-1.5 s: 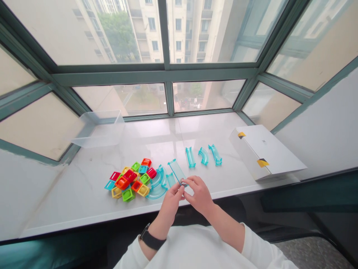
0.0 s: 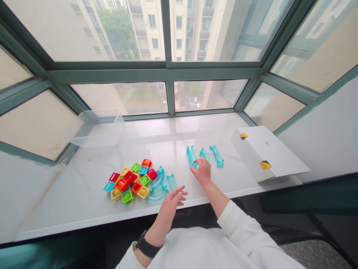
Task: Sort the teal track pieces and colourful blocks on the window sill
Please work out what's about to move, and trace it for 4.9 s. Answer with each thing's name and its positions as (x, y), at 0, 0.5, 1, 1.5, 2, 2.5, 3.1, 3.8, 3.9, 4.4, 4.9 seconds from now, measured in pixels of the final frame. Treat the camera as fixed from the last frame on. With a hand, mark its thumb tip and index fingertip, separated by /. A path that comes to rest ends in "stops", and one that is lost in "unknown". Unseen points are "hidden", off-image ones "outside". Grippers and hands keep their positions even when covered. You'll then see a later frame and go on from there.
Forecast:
left hand: (182, 191)/(184, 187) (182, 191)/(184, 188) (182, 191)/(185, 189) (183, 192)/(185, 189) (182, 193)/(185, 190) (182, 192)/(184, 190) (182, 192)/(184, 189) (178, 191)/(180, 189) (174, 190)/(176, 190) (163, 187)/(165, 183) (165, 186)/(166, 179)
right hand: (193, 164)/(194, 163) (193, 164)/(194, 164) (193, 165)/(194, 164) (194, 166)/(194, 163) (193, 166)/(193, 163) (192, 166)/(193, 163) (193, 166)/(193, 163) (194, 171)/(194, 167) (192, 176)/(190, 173) (181, 198)/(176, 192) (181, 201)/(175, 195)

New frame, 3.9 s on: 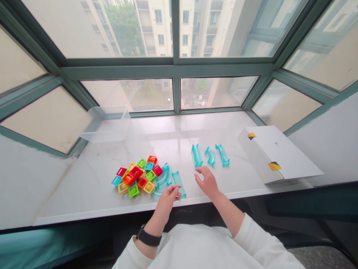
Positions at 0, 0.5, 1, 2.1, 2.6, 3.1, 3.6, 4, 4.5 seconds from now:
curved teal track piece: (164, 179) (164, 179) (166, 178) (185, 173) (190, 175) (196, 188) (201, 188) (187, 172) (194, 170)
left hand: (179, 187)/(181, 187) (168, 184)/(171, 180) (171, 183)/(171, 176) (181, 187)/(181, 180) (185, 189)/(186, 185) (187, 193)/(191, 190) (192, 194)/(193, 192) (186, 185)/(182, 183) (192, 186)/(191, 180)
right hand: (197, 174)/(195, 171) (186, 195)/(181, 189) (185, 198)/(180, 192) (188, 182)/(185, 181) (189, 187)/(186, 185) (197, 176)/(197, 182) (208, 170)/(200, 179) (191, 194)/(189, 182) (199, 186)/(196, 182)

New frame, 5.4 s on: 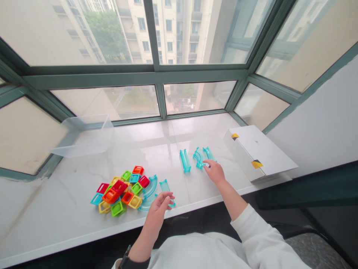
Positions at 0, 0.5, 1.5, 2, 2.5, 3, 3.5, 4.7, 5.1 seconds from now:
straight teal track piece: (166, 188) (166, 188) (166, 188) (166, 188) (166, 188) (166, 188) (176, 191) (173, 191) (170, 193)
left hand: (169, 195)/(172, 195) (172, 195)/(174, 194) (171, 195)/(173, 194) (170, 195)/(172, 195) (164, 196)/(163, 202) (164, 207)/(164, 203) (171, 204)/(173, 196) (172, 199)/(171, 191) (170, 197)/(172, 189)
right hand: (205, 166)/(203, 163) (204, 166)/(201, 162) (204, 166)/(201, 163) (204, 166)/(201, 162) (188, 186)/(187, 186) (174, 200)/(175, 202) (176, 200)/(177, 203) (177, 200)/(177, 198) (181, 197)/(179, 192)

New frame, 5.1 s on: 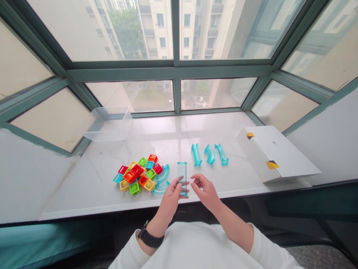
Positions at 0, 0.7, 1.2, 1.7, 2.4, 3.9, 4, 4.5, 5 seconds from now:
straight teal track piece: (182, 179) (194, 175) (194, 158) (197, 152) stops
left hand: (182, 183)/(183, 177) (190, 190)/(191, 180) (195, 172)/(193, 164) (196, 161)/(196, 158) (195, 161)/(196, 160) (194, 162)/(195, 162) (193, 162)/(194, 161) (152, 165)/(152, 168) (154, 185)/(156, 184)
right hand: (192, 184)/(190, 180) (196, 181)/(193, 176) (201, 171)/(197, 168) (203, 160)/(199, 158) (203, 159)/(199, 157) (202, 160)/(198, 157) (202, 160)/(198, 156) (200, 172)/(197, 169) (174, 197)/(166, 189)

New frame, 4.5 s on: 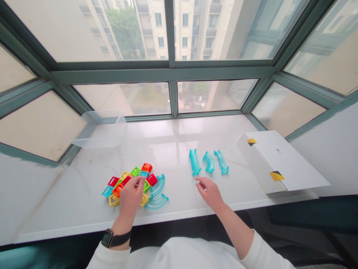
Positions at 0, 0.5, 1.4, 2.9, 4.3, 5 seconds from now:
curved teal track piece: (158, 204) (158, 204) (162, 206) (188, 200) (189, 190) (203, 180)
left hand: (144, 178)/(145, 181) (147, 202)/(150, 200) (158, 205)/(161, 196) (181, 204)/(183, 204) (186, 202)/(187, 196) (199, 193)/(199, 183)
right hand: (198, 184)/(195, 180) (170, 213)/(161, 204) (170, 207)/(166, 204) (192, 192)/(191, 180) (195, 195)/(195, 179) (206, 195)/(203, 192)

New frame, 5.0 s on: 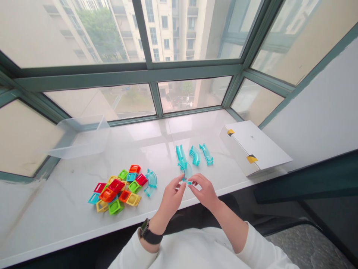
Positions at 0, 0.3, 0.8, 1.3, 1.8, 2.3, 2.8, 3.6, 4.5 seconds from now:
curved teal track piece: (187, 171) (197, 161) (197, 154) stops
left hand: (185, 183)/(185, 175) (196, 179)/(195, 168) (205, 167)/(196, 157) (202, 165)/(193, 156) (202, 166)/(193, 157) (202, 166)/(192, 157) (199, 173)/(193, 162) (147, 194)/(147, 186) (150, 196)/(149, 188)
right hand: (191, 184)/(189, 182) (202, 174)/(199, 171) (203, 162)/(200, 160) (201, 160)/(197, 159) (200, 161)/(196, 159) (200, 161)/(196, 159) (200, 161)/(197, 160) (190, 182)/(186, 181) (174, 199)/(170, 199)

